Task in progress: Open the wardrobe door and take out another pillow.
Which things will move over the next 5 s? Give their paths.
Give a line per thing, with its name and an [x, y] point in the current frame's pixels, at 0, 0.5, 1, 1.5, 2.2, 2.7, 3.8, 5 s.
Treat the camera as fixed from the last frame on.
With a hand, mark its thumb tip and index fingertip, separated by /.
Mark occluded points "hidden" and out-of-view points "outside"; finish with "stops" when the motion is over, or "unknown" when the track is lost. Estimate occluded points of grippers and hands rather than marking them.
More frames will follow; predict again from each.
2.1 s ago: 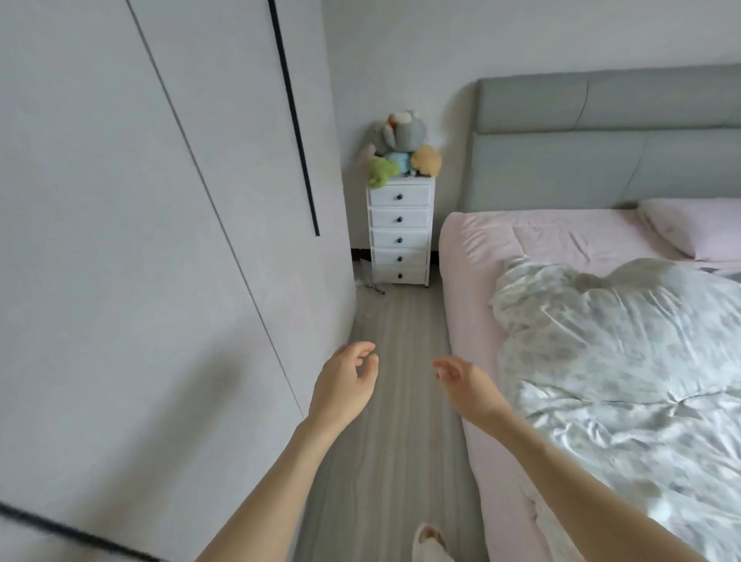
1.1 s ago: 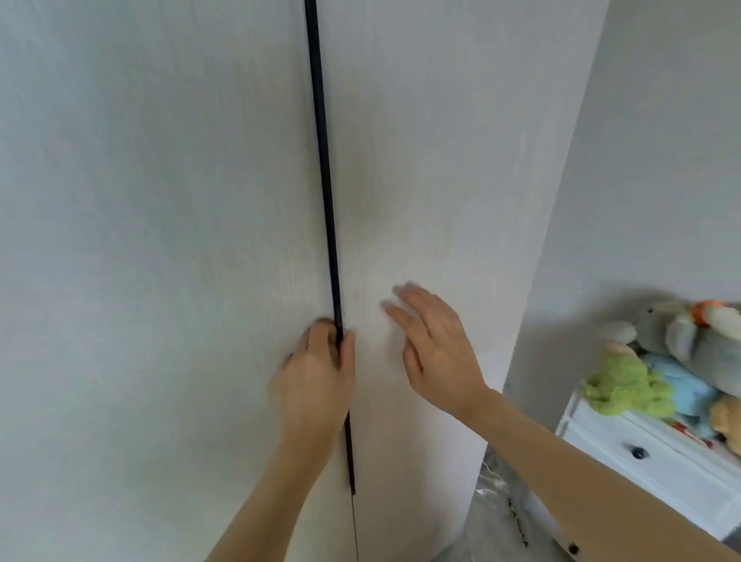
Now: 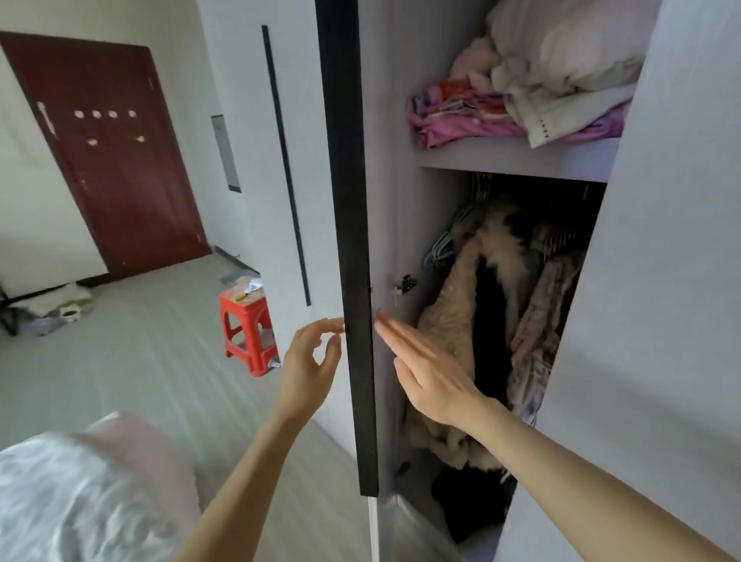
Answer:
wardrobe door with long black handle: [361, 232] [307, 213] [307, 192] stops
plain pale wardrobe door: [660, 301] [660, 301] [660, 301] outside outside hidden hidden hidden
pale pink pillow with strawberry patch: [585, 41] [585, 41] [585, 41] [585, 41] [585, 41] [585, 41] outside [458, 84]
left hand: [340, 336]/[347, 326] [262, 335]/[263, 304] [481, 289]/[478, 256] [623, 230]/[633, 190] [647, 347]/outside unknown
right hand: [391, 350]/[381, 310] [319, 334]/[298, 304] [565, 306]/[547, 295] [694, 294]/[677, 262] outside unknown

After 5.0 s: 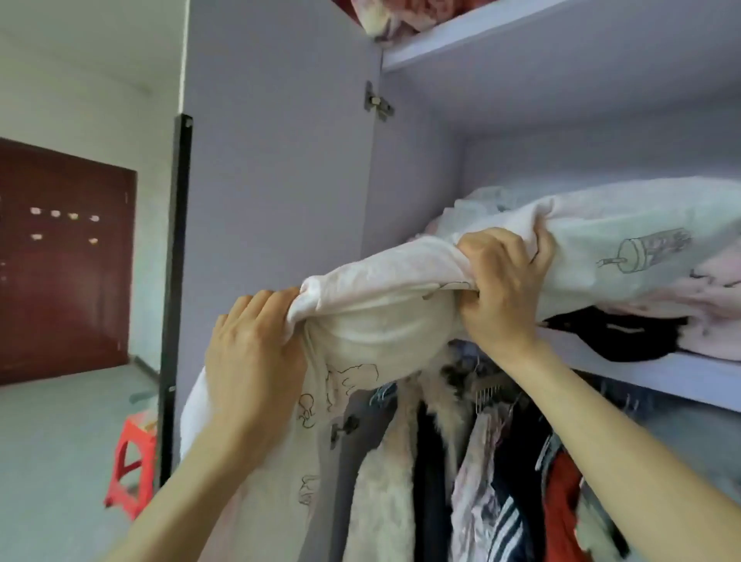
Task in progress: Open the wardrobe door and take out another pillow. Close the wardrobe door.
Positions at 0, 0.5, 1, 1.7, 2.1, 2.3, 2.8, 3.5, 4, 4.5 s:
wardrobe door with long black handle: [272, 220] [272, 220] [272, 220] [272, 220] [227, 334] [227, 333] [304, 371] [438, 341] [444, 364] [444, 364]
pale pink pillow with strawberry patch: [405, 301] outside hidden hidden hidden hidden hidden hidden hidden hidden
left hand: [281, 323]/[304, 308] outside unknown
right hand: [473, 259]/[465, 242] [234, 491]/[202, 493] unknown

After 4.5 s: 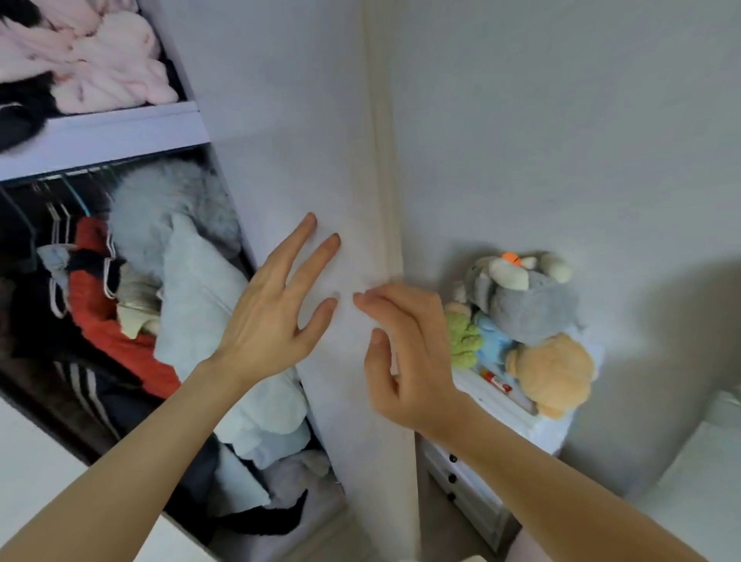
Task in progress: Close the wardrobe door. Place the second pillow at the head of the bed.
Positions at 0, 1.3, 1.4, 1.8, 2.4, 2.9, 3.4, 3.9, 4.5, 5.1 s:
plain pale wardrobe door: [330, 232] [103, 255] [86, 247] [102, 185] [118, 193] [104, 199] [104, 199] [104, 199] hidden hidden
left hand: [338, 293]/[332, 232] outside outside outside outside outside outside outside unknown
right hand: [381, 322]/[355, 290] [77, 382]/outside [53, 375]/outside [25, 338]/outside [34, 320]/outside [34, 313]/outside [28, 331]/outside outside unknown

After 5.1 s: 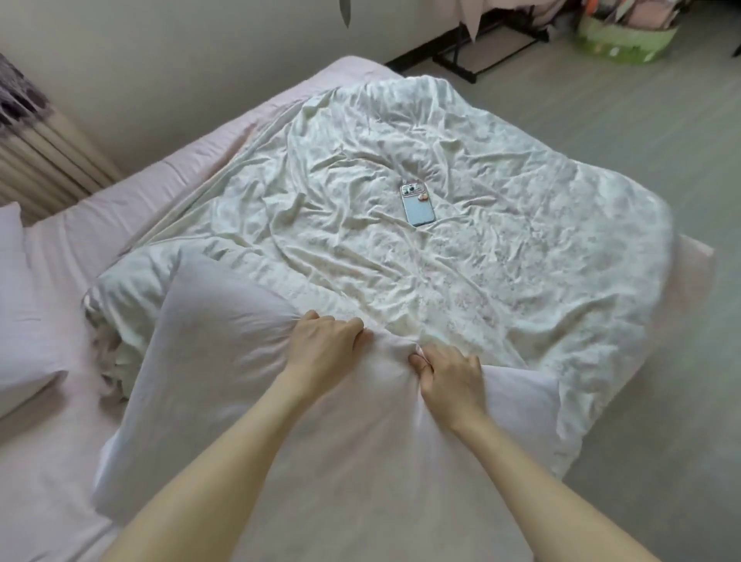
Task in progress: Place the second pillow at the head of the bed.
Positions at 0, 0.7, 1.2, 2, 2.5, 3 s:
pale pink pillow with strawberry patch: [336, 446] hidden outside outside outside outside
left hand: [360, 329]/[344, 350] outside outside outside outside outside
right hand: [417, 352]/[422, 362] outside outside outside outside outside

